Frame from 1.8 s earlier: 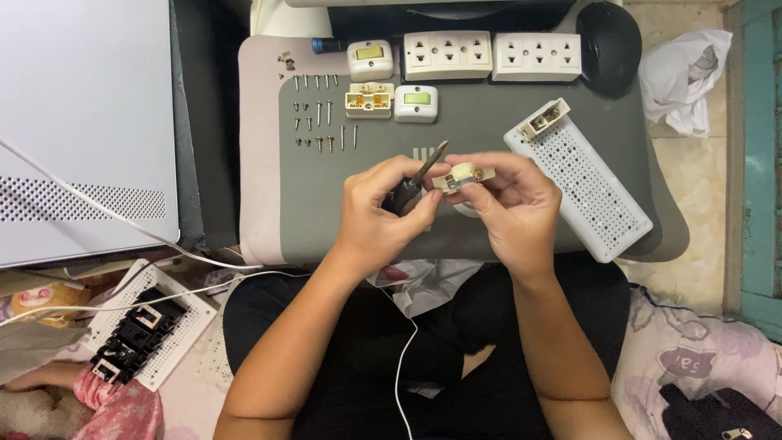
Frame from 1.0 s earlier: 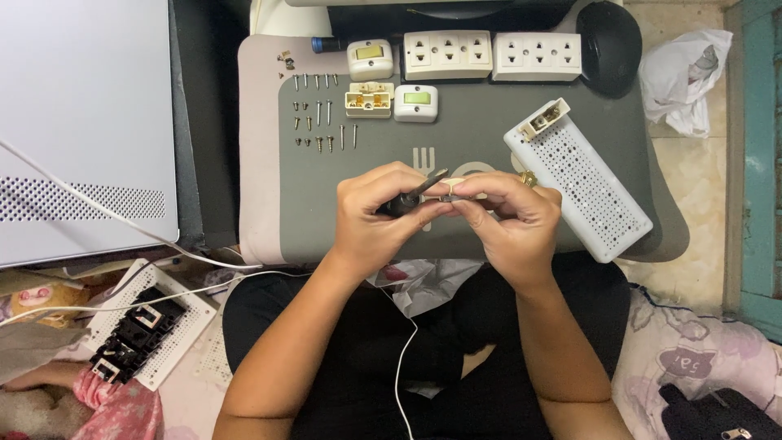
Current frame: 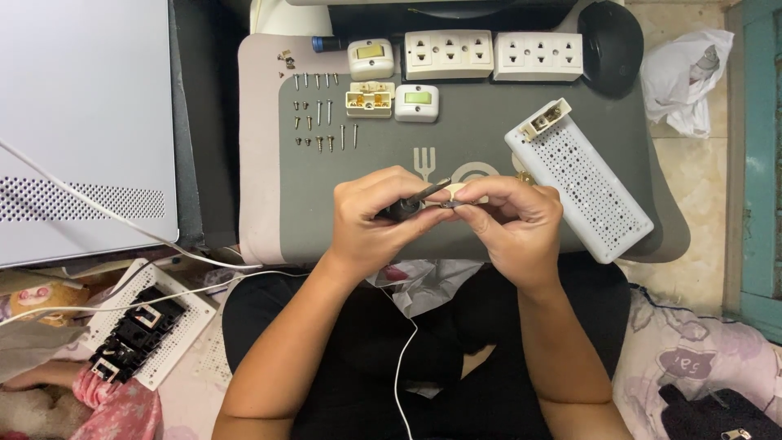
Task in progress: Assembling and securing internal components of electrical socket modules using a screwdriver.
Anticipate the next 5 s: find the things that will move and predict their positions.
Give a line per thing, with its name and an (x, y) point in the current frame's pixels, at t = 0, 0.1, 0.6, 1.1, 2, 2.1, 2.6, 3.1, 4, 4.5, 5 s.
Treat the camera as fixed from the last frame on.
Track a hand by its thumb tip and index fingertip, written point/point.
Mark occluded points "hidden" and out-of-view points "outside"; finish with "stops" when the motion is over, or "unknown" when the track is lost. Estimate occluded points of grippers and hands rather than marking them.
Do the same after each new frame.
black-handled screwdriver: (409, 204) (409, 204) (403, 191) (257, 83) (281, 120) (317, 140) (386, 181) (404, 192) (393, 190) (405, 193) (400, 170)
small cream module with metal contacts: (453, 194) (453, 194) (452, 188) (424, 170) (434, 163) (438, 163) (458, 168) (456, 183) (459, 179) (466, 173) (470, 166)
left hand: (449, 203)/(445, 198) (449, 203)/(445, 198) (452, 212)/(438, 179) (260, 92)/(260, 71) (311, 101)/(311, 105) (352, 129)/(353, 127) (423, 177)/(419, 173) (432, 182)/(427, 180) (440, 189)/(436, 187) (448, 184)/(448, 182) (402, 186)/(408, 156)
right hand: (444, 202)/(453, 200) (445, 203)/(452, 199) (446, 196)/(452, 181) (427, 176)/(426, 163) (435, 165)/(436, 156) (437, 166)/(439, 152) (456, 172)/(462, 138) (447, 182)/(452, 168) (450, 187)/(456, 156) (456, 183)/(458, 137) (479, 161)/(467, 124)

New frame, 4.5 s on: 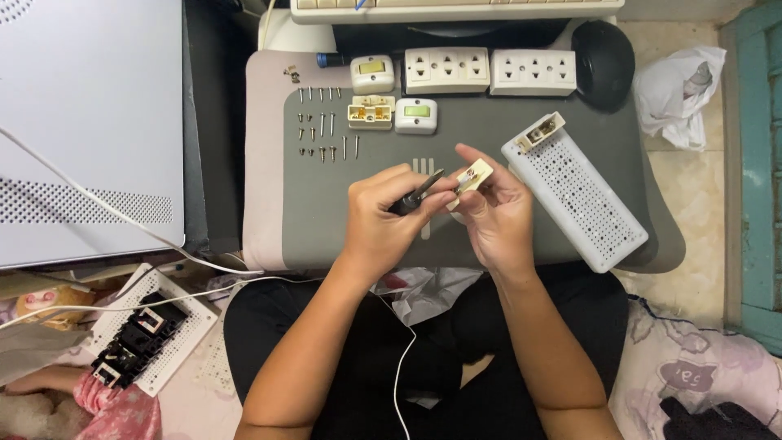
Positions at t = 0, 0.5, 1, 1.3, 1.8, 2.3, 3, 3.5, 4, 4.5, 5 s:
black-handled screwdriver: (412, 199) (407, 177) (408, 195) (406, 195) (405, 193) (402, 198) (397, 196) (399, 208) stops
small cream module with metal contacts: (469, 181) (473, 174) (487, 169) (485, 171) (480, 174) (475, 178) (475, 178) (475, 181) (479, 183) (488, 184) (488, 184)
left hand: (453, 191)/(453, 189) (409, 192)/(415, 164) (415, 201)/(432, 185) (413, 200)/(431, 186) (406, 198)/(418, 180) (399, 206)/(407, 195) (396, 208)/(398, 195) (401, 221)/(416, 203) (398, 211)/(418, 210) (407, 220)/(422, 205) (408, 214)/(426, 204)
right hand: (460, 191)/(462, 147) (482, 170)/(470, 135) (489, 165)/(482, 137) (483, 168)/(480, 141) (470, 179)/(472, 146) (466, 183)/(466, 153) (465, 189)/(463, 164) (463, 195)/(462, 172) (467, 198)/(463, 173) (483, 194)/(475, 171) (482, 194)/(474, 171)

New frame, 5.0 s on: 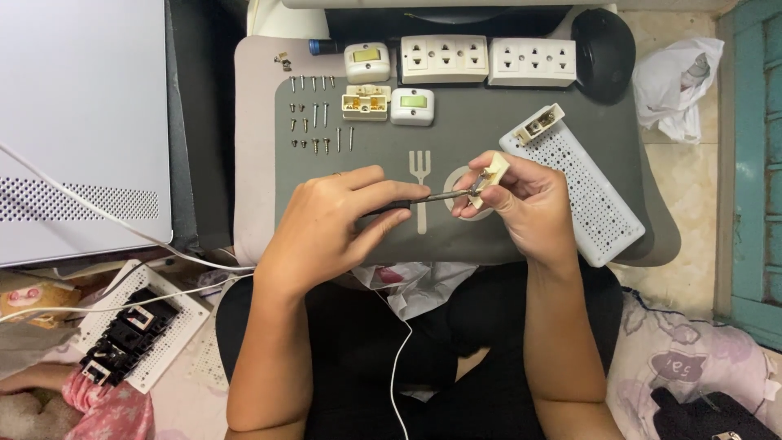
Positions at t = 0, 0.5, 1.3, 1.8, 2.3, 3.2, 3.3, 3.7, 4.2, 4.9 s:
black-handled screwdriver: (400, 203) (418, 189) (392, 210) (394, 208) (392, 202) stops
small cream module with metal contacts: (487, 178) (485, 170) (472, 182) stops
left hand: (406, 210)/(425, 199) (401, 201)/(420, 184) (400, 230)/(387, 198) (395, 205)/(384, 211) (394, 211)/(392, 199) (387, 213)/(389, 199) (385, 210)/(391, 202) (384, 199)/(394, 195) (389, 207)/(396, 195) (391, 209)/(399, 200)
right hand: (482, 189)/(472, 165) (472, 186)/(472, 162) (464, 205)/(456, 173) (461, 199)/(455, 173) (460, 196)/(454, 170) stops

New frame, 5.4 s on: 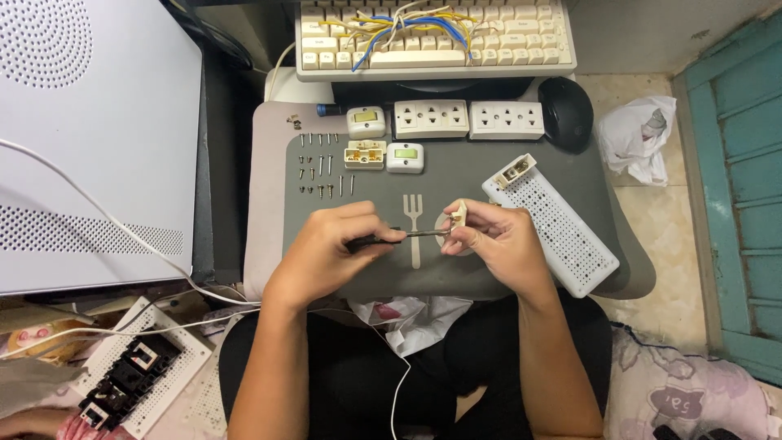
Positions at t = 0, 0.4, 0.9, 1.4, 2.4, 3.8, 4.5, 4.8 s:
black-handled screwdriver: (389, 237) (387, 240) (392, 238) (395, 237) (412, 244) (416, 247) (419, 250) (425, 244)
small cream module with metal contacts: (458, 216) (450, 221) (459, 217) (460, 217) (484, 218) (477, 212) (479, 213) (472, 211)
left hand: (394, 249)/(396, 243) (390, 250)/(400, 238) (394, 249)/(406, 238) (396, 247)/(411, 238) (413, 248)/(426, 239) (426, 257)/(436, 247) (433, 256)/(444, 245) (428, 250)/(441, 238)
right hand: (451, 229)/(447, 207) (443, 234)/(441, 213) (451, 230)/(446, 211) (454, 230)/(447, 211) (497, 202)/(471, 231) (483, 207)/(467, 224) stops

